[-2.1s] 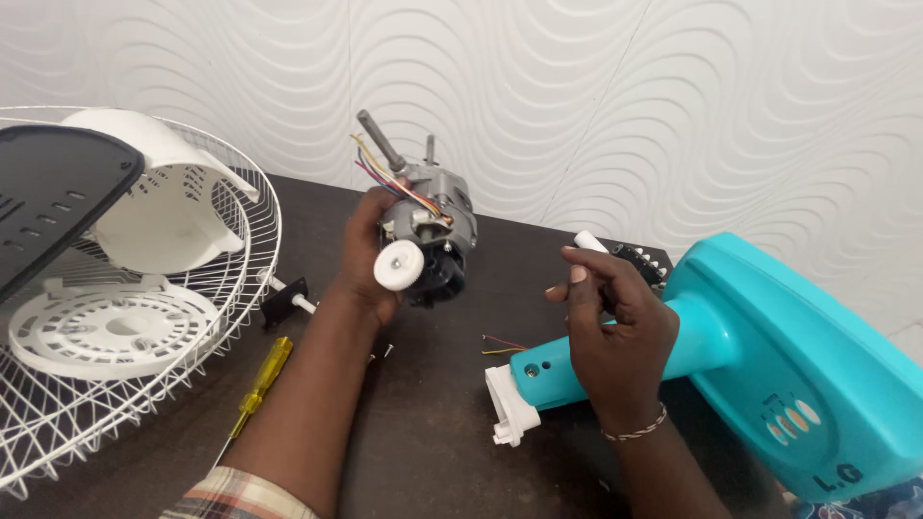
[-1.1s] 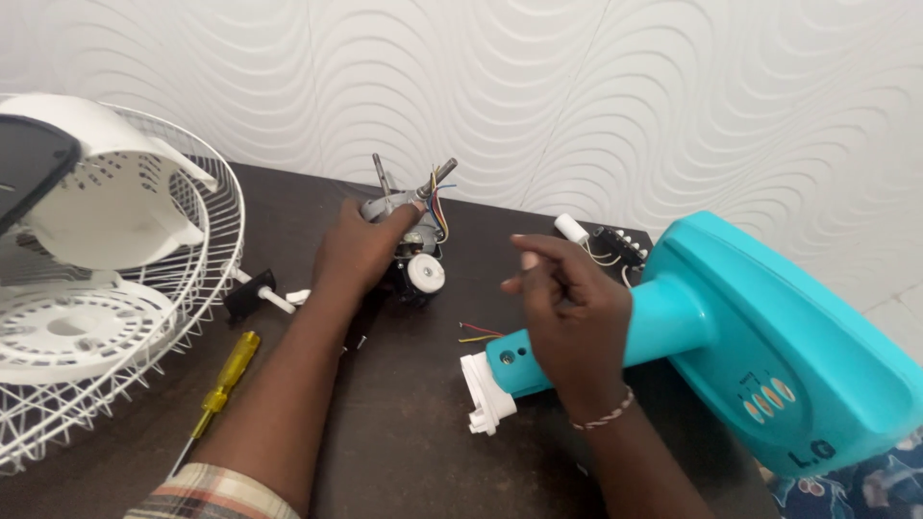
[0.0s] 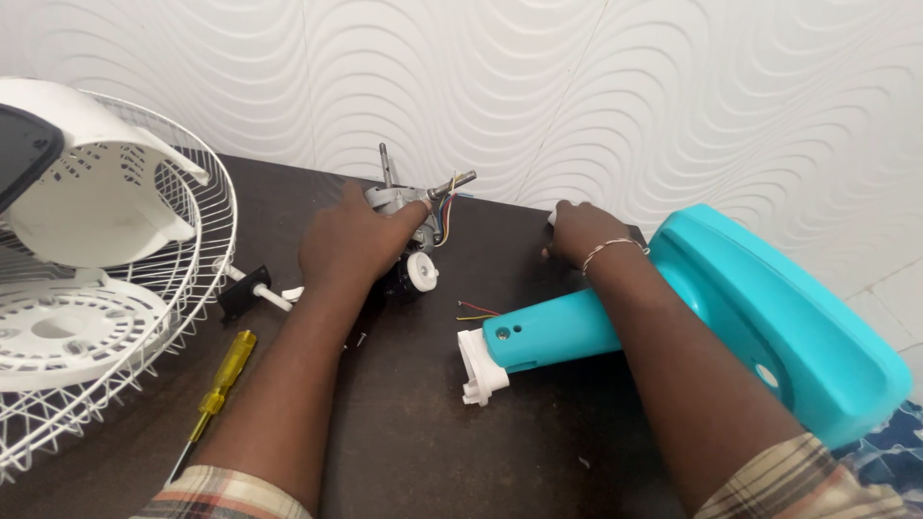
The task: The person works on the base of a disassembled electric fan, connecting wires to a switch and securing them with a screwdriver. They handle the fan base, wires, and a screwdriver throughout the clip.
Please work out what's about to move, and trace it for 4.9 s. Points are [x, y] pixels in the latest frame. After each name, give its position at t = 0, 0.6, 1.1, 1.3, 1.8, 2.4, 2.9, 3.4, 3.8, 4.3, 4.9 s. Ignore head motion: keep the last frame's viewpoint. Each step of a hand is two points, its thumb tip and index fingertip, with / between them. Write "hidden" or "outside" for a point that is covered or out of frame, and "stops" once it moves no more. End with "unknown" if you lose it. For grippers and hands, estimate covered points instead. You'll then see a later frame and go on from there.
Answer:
grey fan motor with wires: [405, 234] [404, 232] [398, 229] [390, 221] [380, 221] [373, 217] [380, 217] [368, 213] stops
turquoise fan base with neck: [714, 310] [714, 310] [714, 310] [714, 310] [714, 310] [714, 310] [714, 310] [714, 310] [692, 293] [674, 279] [582, 281]
white cylindrical capacitor with leads: [554, 219] [545, 226] [522, 209] [533, 172] [552, 195] [543, 195] [535, 198] [533, 195] [544, 191] [534, 194] [641, 265]
left hand: [425, 210]/[365, 201] [422, 208]/[361, 200] [418, 207]/[363, 205] [404, 194]/[349, 204] [388, 193]/[342, 216] [378, 187]/[344, 216] [379, 192]/[334, 217] [492, 232]/[465, 218] [565, 359]/[530, 301] [500, 341]/[472, 288] [455, 310]/[482, 249]
right hand: [544, 254]/[564, 222] [549, 245]/[564, 220] [541, 207]/[538, 191] [550, 187]/[552, 174] [566, 224]/[572, 191] [560, 225]/[568, 190] [556, 229]/[561, 193] [554, 224]/[560, 190] [562, 223]/[570, 186] [553, 226]/[562, 188] [668, 300]/[695, 264]

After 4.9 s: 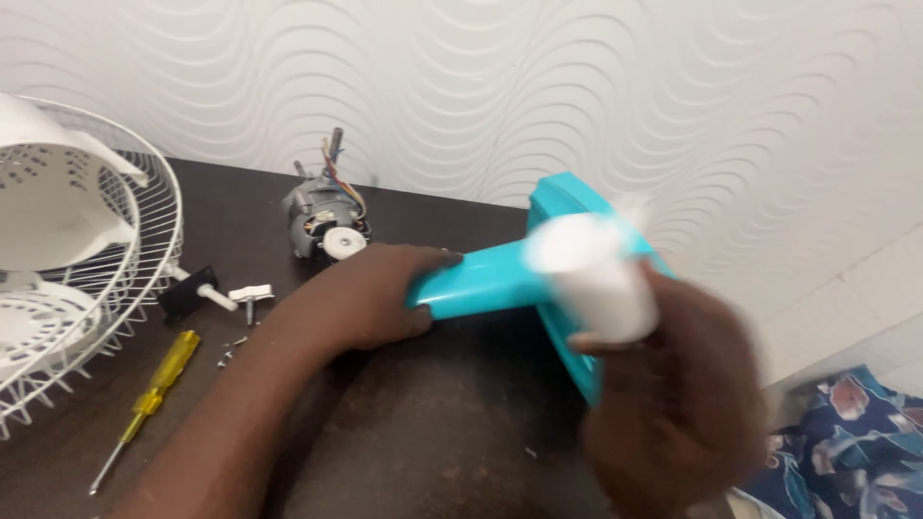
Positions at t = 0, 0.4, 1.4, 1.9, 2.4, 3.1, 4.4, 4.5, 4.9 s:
turquoise fan base with neck: [548, 288] [565, 277] [526, 312] [584, 340] [584, 340] [584, 340] [584, 340] [584, 340] [570, 340]
white cylindrical capacitor with leads: [594, 274] [713, 244] [637, 249] [653, 246] [639, 277] [600, 287] outside [504, 476] [532, 477]
black switch with white buttons: hidden hidden [604, 241] [604, 241] [604, 241] [595, 239] [639, 211] [649, 215] [625, 285]
left hand: [426, 318]/[456, 255] [460, 343]/[441, 230] [418, 344]/[431, 250] outside/[831, 484] [644, 304]/[647, 253] [619, 288]/[597, 265] [635, 516]/[608, 464] [567, 453]/[513, 418] [583, 451]/[557, 369]
right hand: [618, 311]/[642, 274] [709, 275]/[722, 246] [649, 275]/[649, 260] [663, 269]/[668, 260] [649, 282]/[659, 275] [618, 268]/[627, 248] [648, 251]/[649, 223] [651, 253]/[646, 225] [634, 305]/[604, 290]

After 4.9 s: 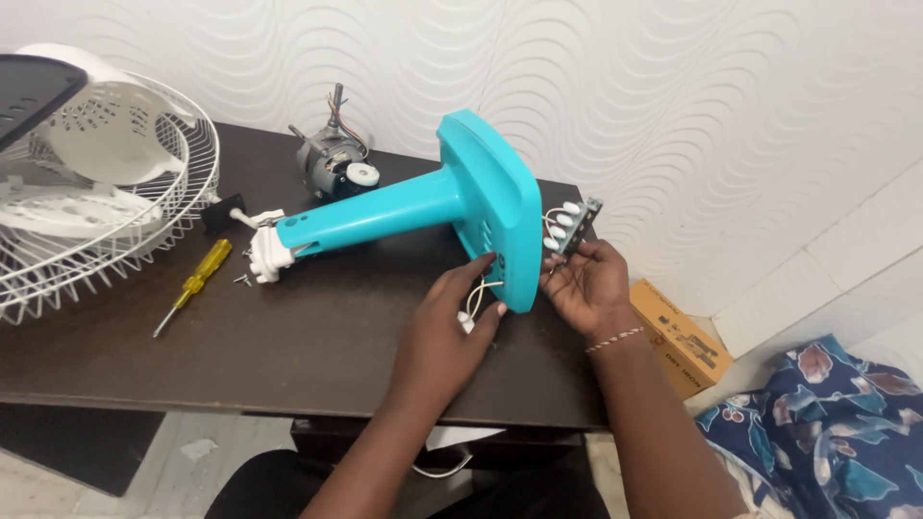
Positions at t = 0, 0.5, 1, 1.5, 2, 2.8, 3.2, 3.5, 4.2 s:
turquoise fan base with neck: [470, 199] [468, 222] [464, 231] [483, 232] [482, 230] [480, 237] [464, 233] [460, 231] [471, 226]
white cylindrical capacitor with leads: [466, 321] [466, 338] [463, 347] [477, 350] [472, 349] [474, 348] [449, 345] stops
black switch with white buttons: [574, 228] [559, 244] [549, 256] [528, 263] [506, 271] [489, 291] [457, 276] stops
left hand: [502, 307]/[488, 253] [509, 331]/[484, 256] [507, 346]/[481, 271] [522, 353]/[478, 270] [514, 348]/[486, 266] [536, 354]/[476, 252] [502, 338]/[444, 248] [503, 344]/[441, 246] [491, 344]/[441, 246]
right hand: [577, 241]/[554, 228] [553, 254]/[519, 244] [535, 277]/[531, 251] [533, 283]/[536, 253] [530, 286]/[529, 271] [524, 297]/[523, 259] [510, 315]/[506, 270] [503, 319]/[497, 279] [499, 328]/[493, 284]

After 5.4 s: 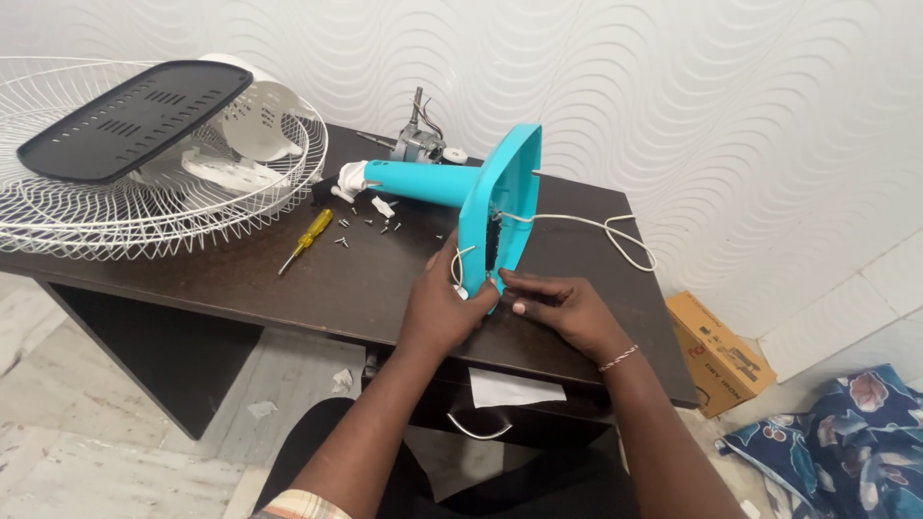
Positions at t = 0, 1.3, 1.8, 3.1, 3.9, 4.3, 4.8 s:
white cylindrical capacitor with leads: [460, 291] [436, 292] [543, 335] [541, 313] [546, 320] stops
left hand: [493, 282]/[468, 218] [458, 277]/[429, 253] [568, 318]/[558, 309] [555, 283]/[543, 273] [557, 282]/[546, 278] stops
right hand: [517, 307]/[505, 275] [540, 272]/[535, 250] [587, 259]/[567, 274] [572, 258]/[567, 260] [562, 259]/[564, 253] [580, 261]/[584, 240] [589, 262]/[589, 243]

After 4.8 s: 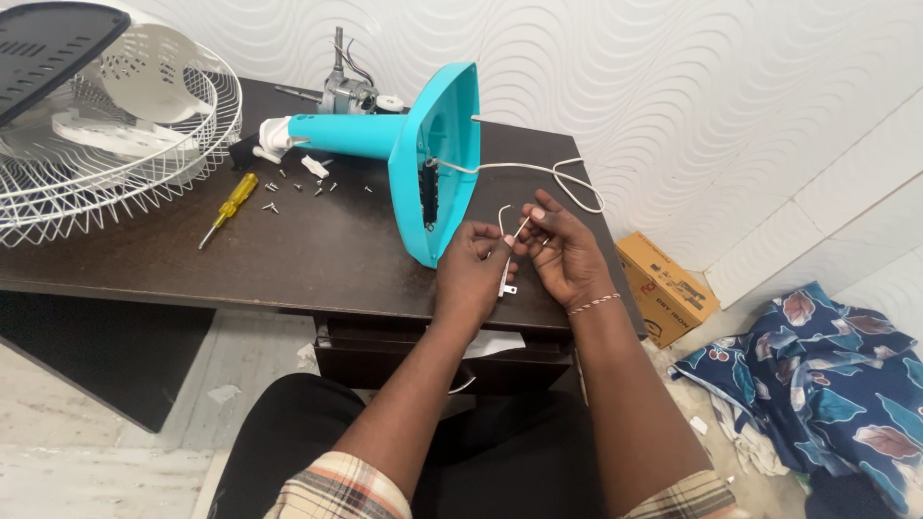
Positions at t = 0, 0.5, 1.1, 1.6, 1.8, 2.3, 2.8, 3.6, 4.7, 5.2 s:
white cylindrical capacitor with leads: [503, 281] [500, 281] [497, 271] [495, 267] [494, 267] [491, 265] [492, 265] [498, 281] [493, 261] [490, 248]
left hand: [510, 239]/[498, 235] [508, 238]/[499, 234] [512, 242]/[506, 236] [512, 244]/[508, 240] [511, 247]/[508, 239] [510, 238]/[506, 237] [512, 239]/[507, 237] [509, 242]/[505, 238] [499, 228]/[499, 216] [489, 225]/[496, 219]
right hand: [539, 213]/[537, 193] [556, 204]/[554, 195] [530, 206]/[531, 195] [552, 202]/[562, 189] [570, 201]/[564, 195] [546, 197]/[536, 199] [537, 199]/[543, 192] [537, 201]/[545, 194] [520, 198]/[508, 221] [527, 196]/[485, 221]

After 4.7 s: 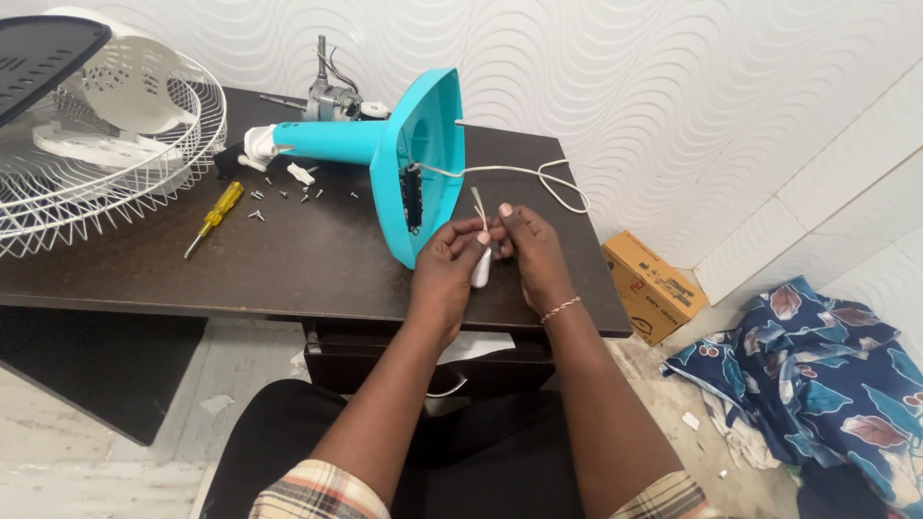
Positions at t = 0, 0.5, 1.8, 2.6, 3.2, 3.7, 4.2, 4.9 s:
white cylindrical capacitor with leads: [482, 268] [478, 255] [497, 214] [505, 215] [493, 225] [481, 233] [495, 237] [495, 237]
black switch with white buttons: [412, 198] [412, 198] [412, 198] [412, 198] [403, 193] [392, 202] [391, 201] [403, 203]
left hand: [487, 235]/[487, 223] [477, 232]/[483, 226] [466, 241]/[465, 212] [432, 187]/[370, 127] [421, 191]/[371, 147] [402, 203]/[348, 165] [403, 201]/[346, 170] [397, 216]/[352, 170]
right hand: [508, 205]/[497, 227] [514, 202]/[474, 228] [512, 221]/[510, 204] [516, 218]/[517, 202] [503, 228]/[504, 209] [492, 237]/[504, 214] [406, 240]/[407, 198] [406, 228]/[412, 193]

